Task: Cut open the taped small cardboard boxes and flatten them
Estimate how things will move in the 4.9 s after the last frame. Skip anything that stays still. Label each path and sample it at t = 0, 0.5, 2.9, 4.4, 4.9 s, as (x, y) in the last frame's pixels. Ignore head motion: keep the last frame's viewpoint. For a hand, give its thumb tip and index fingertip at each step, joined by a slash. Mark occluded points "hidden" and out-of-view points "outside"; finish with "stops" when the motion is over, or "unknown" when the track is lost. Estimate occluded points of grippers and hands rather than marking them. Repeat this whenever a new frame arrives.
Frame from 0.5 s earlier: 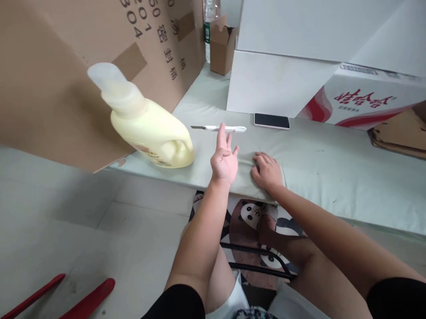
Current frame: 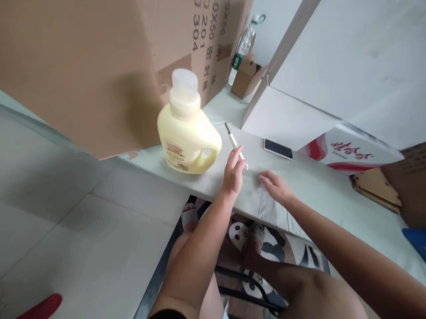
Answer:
white utility knife: (236, 145) (236, 137) (395, 186) (392, 241) (360, 215)
small taped cardboard box: (247, 78) (247, 78) (273, 170) (256, 192) (267, 192)
left hand: (246, 159)/(247, 144) (242, 160)/(250, 149) (245, 154)/(246, 146) (289, 170)/(292, 165) unknown
right hand: (260, 178)/(258, 175) (232, 152)/(236, 162) (372, 174)/(334, 166) (369, 235)/(346, 231) (354, 207)/(324, 195)

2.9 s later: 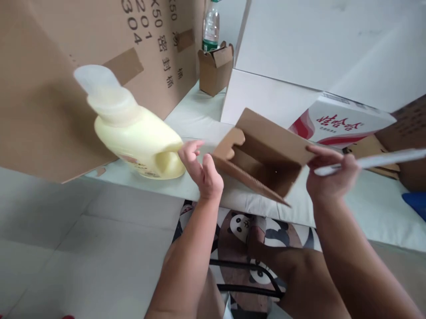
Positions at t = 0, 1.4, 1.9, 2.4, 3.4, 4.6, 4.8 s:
white utility knife: (373, 161) (376, 222) (342, 197) outside (424, 207) (366, 214) (363, 213)
small taped cardboard box: (260, 159) (244, 186) (255, 185) (266, 183) (279, 198) stops
left hand: (206, 154)/(205, 145) (264, 161)/(267, 155) unknown
right hand: (348, 151)/(310, 148) (350, 220)/(328, 218) (333, 190)/(304, 181) (388, 197)/(353, 185) outside/(408, 178) (329, 191)/(328, 187) (328, 191)/(329, 188)

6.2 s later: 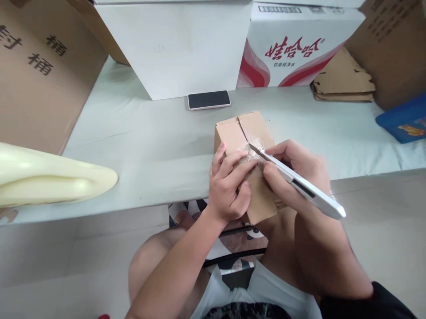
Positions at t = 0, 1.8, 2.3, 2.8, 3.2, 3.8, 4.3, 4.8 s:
white utility knife: (300, 183) hidden (338, 164) (304, 158) (288, 156) (296, 157) (309, 156) (295, 159)
small taped cardboard box: (247, 166) (263, 164) (227, 151) (225, 154) (221, 136) (226, 133) (233, 136) (205, 161)
left hand: (245, 181)/(258, 162) (239, 180)/(256, 159) (221, 167)/(225, 155) (229, 203)/(225, 175) (223, 165)/(205, 151) (216, 161)/(201, 163) (180, 153)/(187, 152) (149, 141)/(161, 144)

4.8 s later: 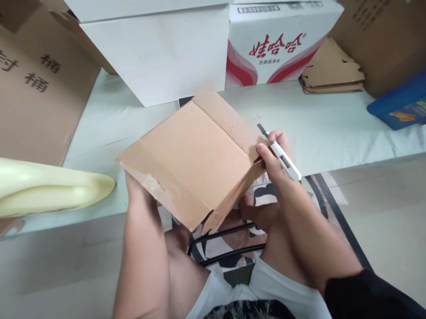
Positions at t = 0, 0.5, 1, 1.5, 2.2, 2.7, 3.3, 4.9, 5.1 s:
white utility knife: (280, 154) (270, 152) (268, 150) (372, 164) (403, 61) (270, 131) (113, 126) (248, 222) (258, 221)
small taped cardboard box: (196, 162) (197, 149) (171, 103) (339, 60) (324, 60) stops
small cardboard box with ragged seam: (95, 50) (95, 50) (95, 50) (95, 50) (95, 50) (95, 50) (95, 50) (201, 164) (203, 174)
left hand: (138, 147)/(151, 149) (133, 143)/(159, 140) (151, 147)/(156, 138) (174, 151)/(183, 154) (179, 148)/(186, 153) (157, 157)/(164, 164) (83, 177)/(106, 174) (107, 172)/(120, 141) (111, 156)/(137, 142)
right hand: (253, 147)/(266, 143) (246, 149)/(261, 144) (250, 143)/(245, 143) (340, 132)/(345, 145) (359, 58)/(369, 67) (259, 134)/(250, 123) (99, 127)/(107, 123) (220, 197)/(236, 216) (229, 199)/(244, 219)

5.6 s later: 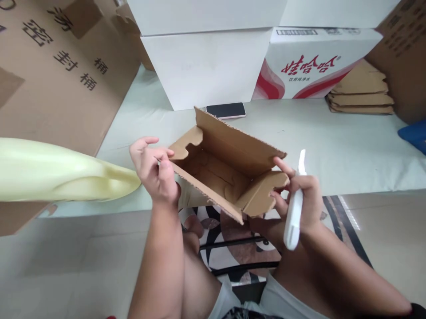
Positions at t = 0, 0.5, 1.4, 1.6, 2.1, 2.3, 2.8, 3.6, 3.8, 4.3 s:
white utility knife: (295, 202) (285, 195) (291, 204) (307, 201) (291, 187) (339, 169) (323, 165) (317, 160) stops
small cardboard box with ragged seam: (225, 168) (219, 167) (223, 147) (242, 157) (239, 169) (243, 170) (249, 170) (255, 168) stops
left hand: (162, 160)/(168, 164) (188, 154)/(182, 139) (182, 151)/(201, 165) (220, 174)/(218, 179) (233, 174)/(239, 155) (235, 175)/(243, 158) (231, 176)/(243, 159) stops
right hand: (263, 195)/(283, 194) (257, 192)/(281, 184) (265, 201)/(278, 183) (281, 194)/(292, 178) (268, 180)/(287, 172) (307, 139)/(287, 140) (261, 140)/(265, 163) (258, 155)/(256, 159) (255, 157)/(253, 160) (257, 158)/(256, 165)

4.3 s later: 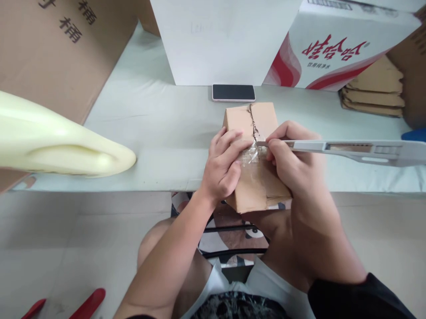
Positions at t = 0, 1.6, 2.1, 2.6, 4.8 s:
white utility knife: (343, 149) (337, 159) (289, 164) (285, 162) (309, 159)
small cardboard box with ragged seam: (256, 158) (239, 148) (229, 128) (233, 128) (227, 115)
left hand: (238, 162)/(253, 144) (226, 157)/(236, 144) unknown
right hand: (270, 143)/(269, 150) (320, 134)/(310, 143) (273, 157)/(277, 149) (266, 156)/(286, 147) (282, 144)/(277, 149)

